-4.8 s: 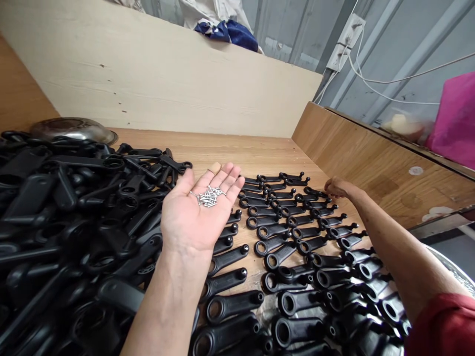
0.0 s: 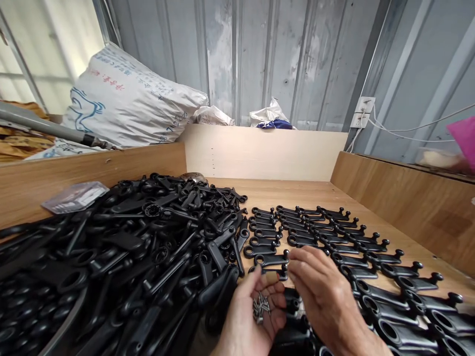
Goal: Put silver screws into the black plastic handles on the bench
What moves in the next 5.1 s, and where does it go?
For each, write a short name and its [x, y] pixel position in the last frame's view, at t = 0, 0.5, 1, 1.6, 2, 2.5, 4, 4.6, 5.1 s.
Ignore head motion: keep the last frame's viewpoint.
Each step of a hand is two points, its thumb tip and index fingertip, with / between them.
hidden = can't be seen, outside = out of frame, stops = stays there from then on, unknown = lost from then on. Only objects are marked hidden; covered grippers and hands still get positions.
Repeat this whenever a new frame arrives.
handful of silver screws: [260, 308] [255, 299] [261, 303] [263, 306] [255, 298] [254, 297] [267, 311] [248, 294] [253, 297]
left hand: [262, 269]/[273, 275] [249, 263]/[268, 262] [254, 263]/[273, 264] [259, 267]/[279, 268] [247, 261]/[268, 259] [245, 260]/[267, 257] [264, 268]/[285, 273] [240, 261]/[262, 257] [245, 262]/[267, 258]
right hand: [297, 269]/[286, 274] [308, 276]/[302, 288] [290, 285]/[279, 285] [279, 303]/[271, 312] [307, 285]/[307, 297] [304, 300]/[297, 308] [281, 308]/[277, 318] [308, 297]/[312, 317] [310, 311]/[317, 332]

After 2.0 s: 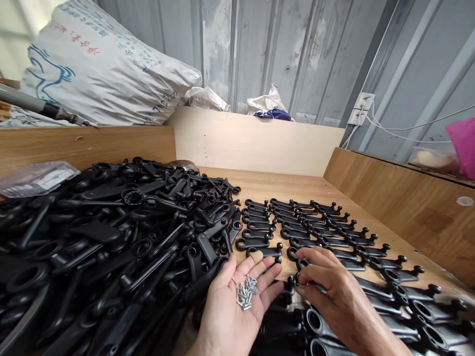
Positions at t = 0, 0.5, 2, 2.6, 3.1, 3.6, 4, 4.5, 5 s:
handful of silver screws: [246, 293] [246, 292] [260, 308] [240, 289] [245, 292] [260, 310] [267, 320] [266, 321] [249, 296]
left hand: [239, 255]/[261, 253] [237, 254]/[260, 251] [257, 262]/[280, 268] [232, 255]/[256, 250] [237, 256]/[261, 251] [253, 262]/[281, 267] [264, 266]/[288, 273] [263, 264]/[290, 271] [246, 253]/[270, 256]
right hand: [302, 279]/[301, 291] [296, 293]/[289, 301] [275, 304]/[271, 314] [301, 292]/[305, 312] [303, 306]/[310, 326] [281, 310]/[270, 314] [282, 305]/[274, 318] [282, 301]/[272, 313] [299, 288]/[304, 308]

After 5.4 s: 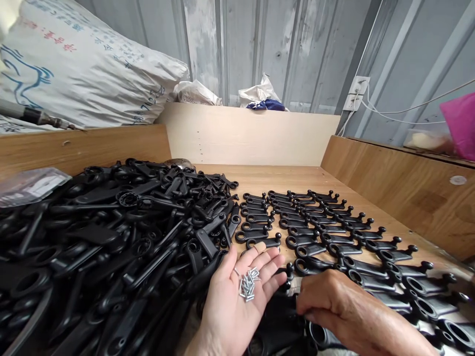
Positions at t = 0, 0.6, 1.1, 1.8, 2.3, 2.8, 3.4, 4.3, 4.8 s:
handful of silver screws: [249, 284] [254, 289] [262, 299] [264, 304] [253, 284] [255, 284] [263, 300] [252, 283] [247, 276]
left hand: [240, 245]/[265, 245] [248, 249]/[272, 249] [256, 253]/[286, 259] [260, 257]/[283, 264] [245, 247]/[269, 247] [242, 245]/[268, 246] [263, 252]/[282, 264] [248, 250]/[274, 246] [225, 239]/[265, 243]
right hand: [314, 314]/[305, 329] [302, 293]/[298, 306] [285, 294]/[269, 300] [288, 292]/[275, 300] [297, 303]/[301, 324] [310, 331]/[317, 355] [281, 269]/[276, 284] [250, 288]/[253, 292] [324, 272]/[323, 278]

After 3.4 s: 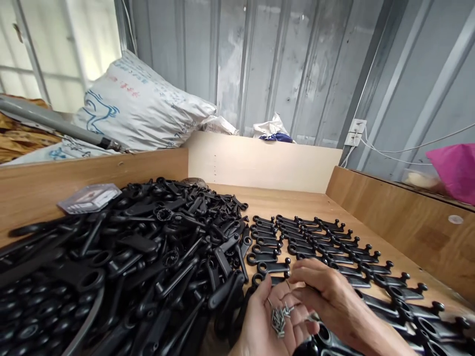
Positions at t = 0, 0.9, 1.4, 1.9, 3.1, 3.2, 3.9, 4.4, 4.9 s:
handful of silver screws: [281, 318] [268, 303] [263, 296] [253, 284] stops
left hand: [278, 273]/[297, 285] [263, 270]/[288, 269] [244, 257]/[278, 265] [231, 252]/[267, 254] [235, 252]/[267, 255] [236, 251]/[267, 255] stops
right hand: [296, 289]/[291, 304] [268, 306]/[271, 310] [335, 300]/[334, 305] [328, 284]/[329, 291] [357, 284]/[353, 288] [359, 289]/[355, 286] [336, 278]/[344, 280] [326, 270]/[331, 269] [330, 274]/[337, 275]

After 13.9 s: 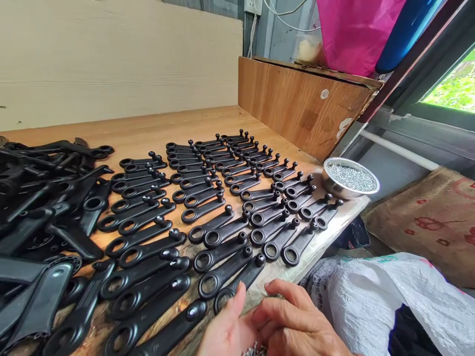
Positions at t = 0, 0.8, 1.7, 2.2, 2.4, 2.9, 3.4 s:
handful of silver screws: [256, 350] outside hidden hidden outside outside outside
left hand: [247, 281]/[276, 297] [249, 283]/[290, 311] [244, 283]/[272, 302] [246, 281]/[274, 297] [244, 283]/[276, 303] [245, 284]/[270, 301] [242, 284]/[277, 319]
right hand: outside [294, 213]/[297, 220] outside outside outside/[244, 355] outside/[239, 350] [290, 331]/[285, 332]

